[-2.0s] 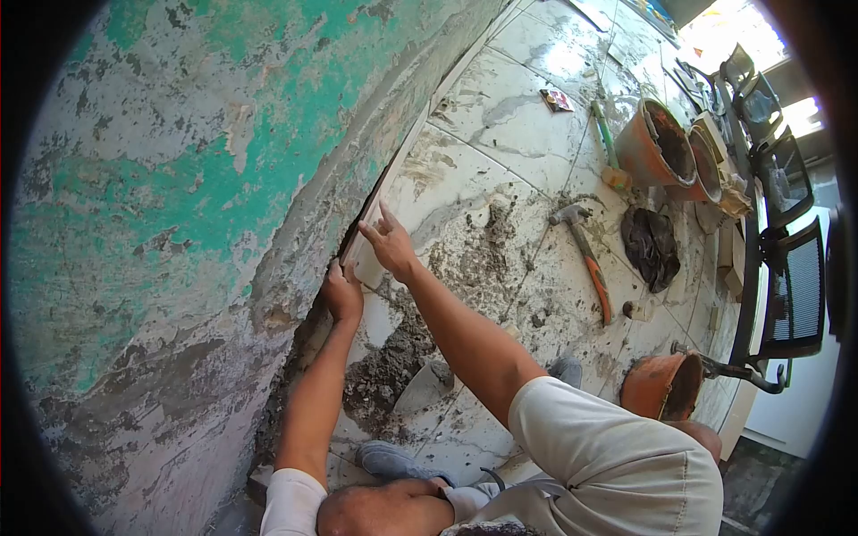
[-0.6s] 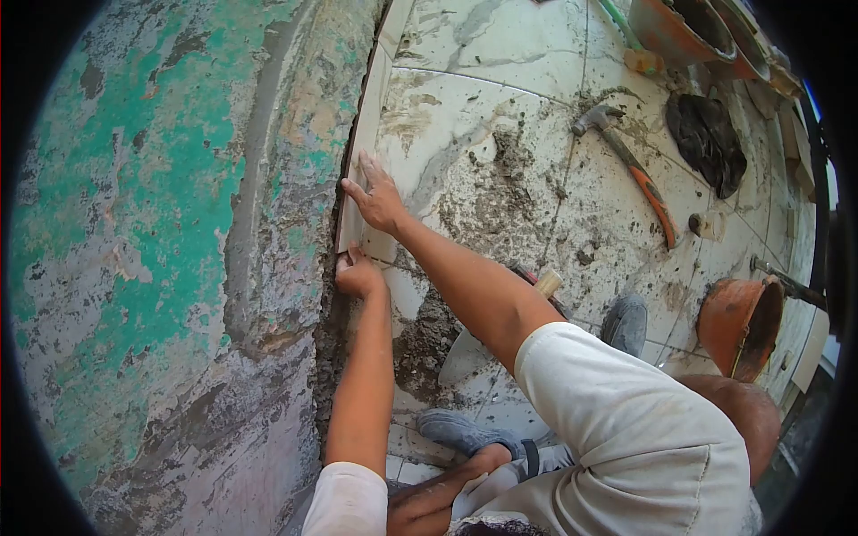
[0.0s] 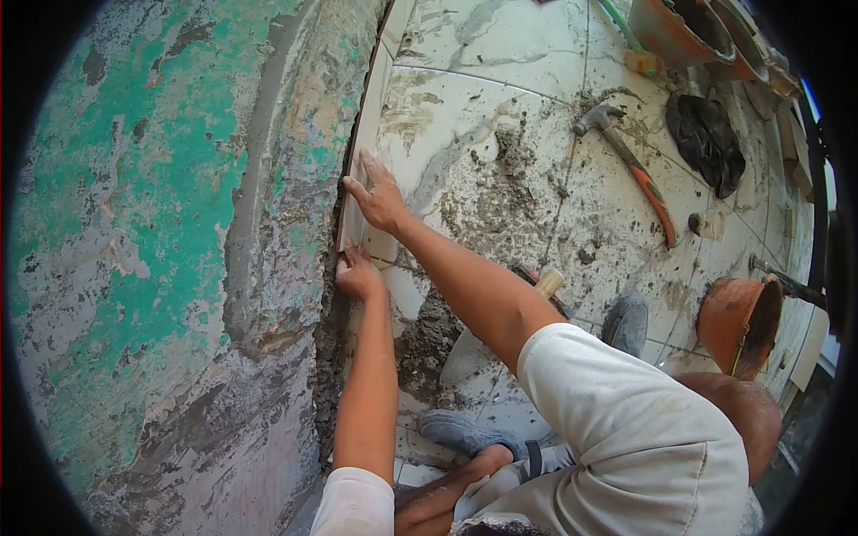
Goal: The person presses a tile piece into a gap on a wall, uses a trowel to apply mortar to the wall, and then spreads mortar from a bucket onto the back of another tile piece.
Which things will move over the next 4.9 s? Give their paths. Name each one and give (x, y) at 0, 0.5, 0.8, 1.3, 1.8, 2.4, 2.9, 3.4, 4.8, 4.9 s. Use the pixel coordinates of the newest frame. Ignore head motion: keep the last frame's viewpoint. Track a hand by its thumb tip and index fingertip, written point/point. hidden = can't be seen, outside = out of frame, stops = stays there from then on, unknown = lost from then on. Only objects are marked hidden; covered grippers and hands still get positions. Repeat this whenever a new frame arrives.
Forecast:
long tile strip with cream face and brown back: (365, 145) (367, 146) (365, 144) (365, 146) (379, 151) (544, 118) (556, 122) stops
trowel with wooden handle: (469, 351) (469, 351) (469, 351) (469, 351) (469, 351) (469, 351) (469, 351) (469, 351) (398, 136) (451, 154)
left hand: (343, 238)/(356, 245) (343, 238)/(354, 244) (344, 240)/(354, 245) (346, 239)/(357, 247) (376, 245)/(366, 247) (308, 276)/(304, 249) (309, 245)/(308, 198) (311, 190)/(314, 132) (316, 182)/(319, 124) (316, 184)/(320, 125)

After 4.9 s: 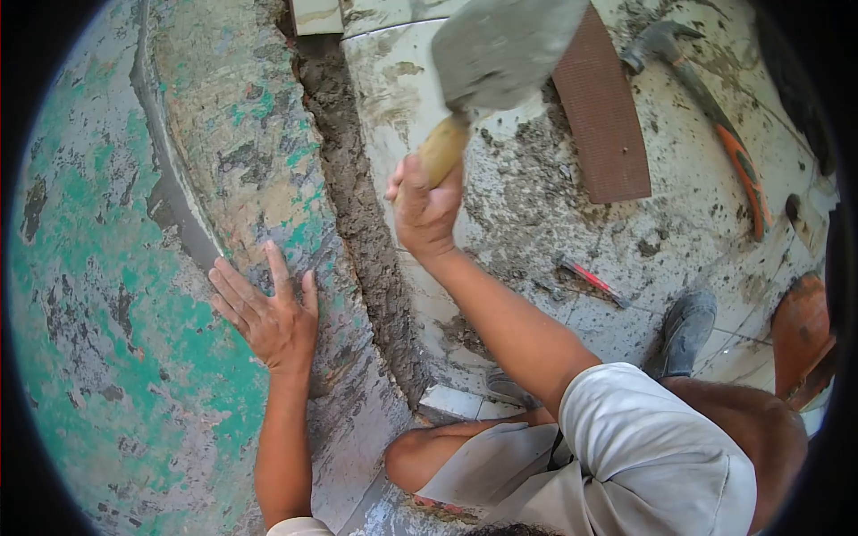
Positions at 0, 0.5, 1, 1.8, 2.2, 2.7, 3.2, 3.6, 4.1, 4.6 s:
trowel with wooden handle: (472, 105) (350, 146) (383, 117) (471, 90) (502, 80) (351, 137) (366, 113) (402, 100) (509, 114) (353, 158)
right hand: (400, 162)/(403, 151) (355, 197)/(372, 196) (376, 177)/(395, 165) (385, 151)/(387, 155) (402, 135)/(392, 150) (360, 188)/(372, 180) (366, 178)/(379, 182) (367, 165)/(379, 169) (402, 154)/(395, 146) (358, 205)/(376, 193)

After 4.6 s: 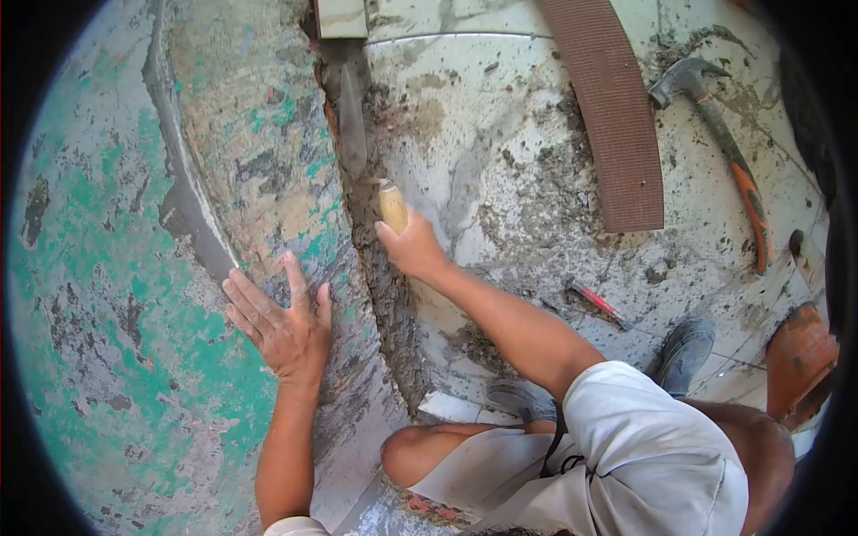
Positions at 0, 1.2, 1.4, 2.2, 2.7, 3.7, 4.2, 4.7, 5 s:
trowel with wooden handle: (366, 163) (400, 106) (363, 137) (381, 173) (415, 190) (767, 216) (409, 137) (384, 176) (418, 285)
right hand: (375, 218)/(393, 205) (386, 174)/(394, 188) (375, 195)/(387, 206) (410, 237)/(426, 218) (439, 264)/(451, 232) (777, 289)/(803, 248) (501, 115)/(475, 88) (462, 158)/(439, 123) (492, 292)/(465, 257)

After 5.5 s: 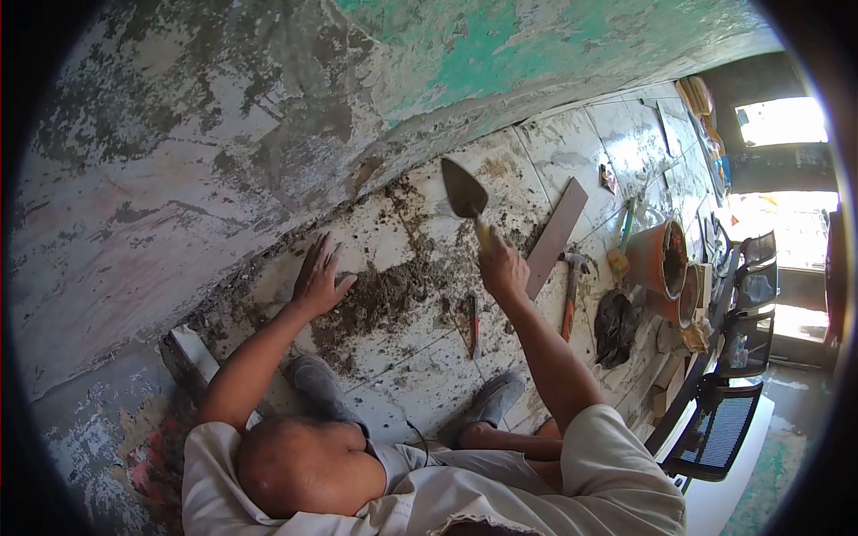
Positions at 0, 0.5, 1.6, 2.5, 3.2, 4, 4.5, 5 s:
long tile strip with cream face and brown back: (554, 239) (554, 239) (556, 232) (479, 242) (468, 170) (469, 148) stops
trowel with wooden handle: (473, 206) (437, 225) (403, 339) stops
left hand: (351, 277)/(340, 243) (356, 263)/(341, 229) (329, 288)/(327, 280) (409, 294)/(417, 287) (394, 248)/(394, 219) (404, 189)/(393, 192) (408, 188)/(400, 178) (405, 185)/(391, 185)
right hand: (483, 256)/(487, 229) (454, 272)/(454, 247) (523, 260)/(548, 273) (453, 271)/(459, 264) (447, 185)/(460, 174) (448, 151)/(473, 151) (424, 176)/(456, 166) (421, 170)/(457, 160)

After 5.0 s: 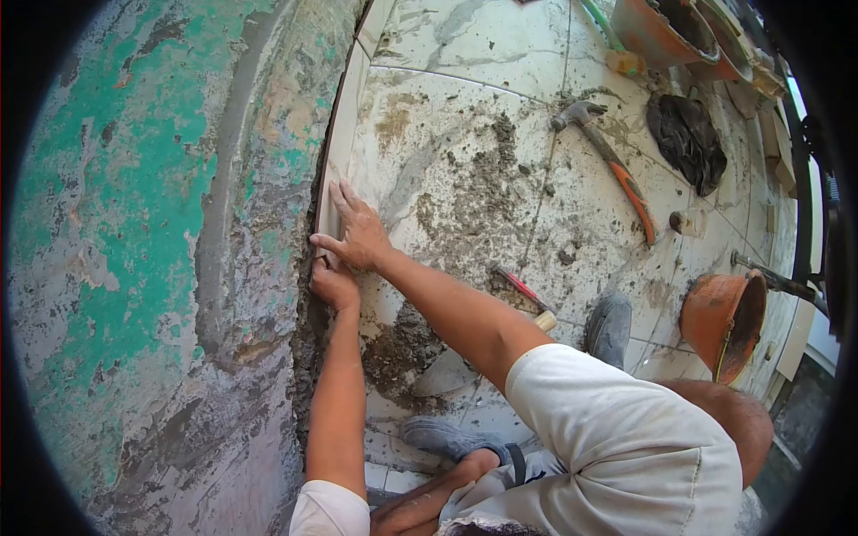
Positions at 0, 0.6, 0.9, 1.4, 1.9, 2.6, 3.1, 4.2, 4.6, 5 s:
long tile strip with cream face and brown back: (339, 145) (339, 145) (338, 144) (333, 155) (336, 150) (339, 143) (339, 143) (334, 164) (333, 158) (334, 155)
right hand: (313, 242)/(336, 181) (310, 244)/(334, 182) (311, 244)/(334, 182) (312, 256)/(329, 187) (312, 257)/(331, 189) (310, 248)/(335, 181) (316, 207)/(346, 156) (330, 117)/(355, 91) stops

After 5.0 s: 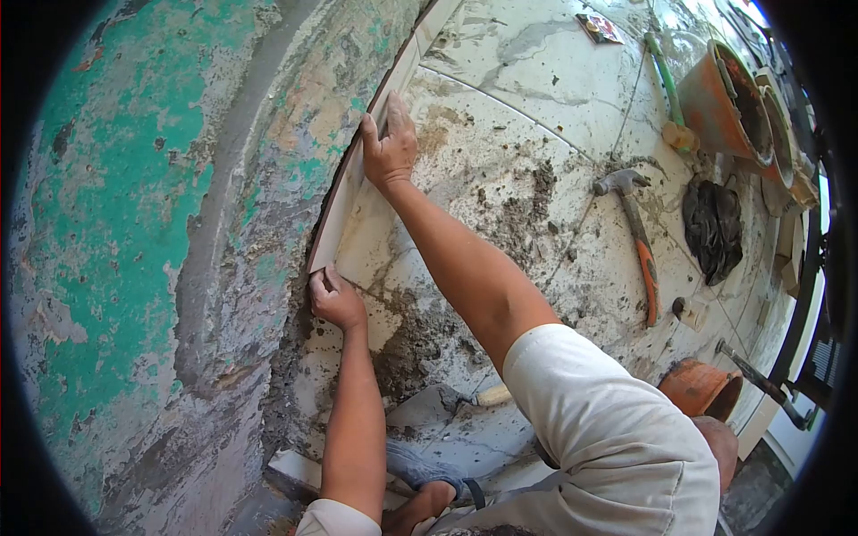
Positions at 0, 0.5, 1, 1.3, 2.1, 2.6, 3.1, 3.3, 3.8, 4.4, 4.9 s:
long tile strip with cream face and brown back: (355, 161) (352, 171) (348, 186) (351, 172) (356, 179) (356, 171) (361, 163) (360, 162) (354, 172) stops
right hand: (361, 117)/(395, 92) (360, 118)/(394, 92) (361, 118)/(391, 93) (440, 205)/(447, 163) outside outside outside outside outside outside outside

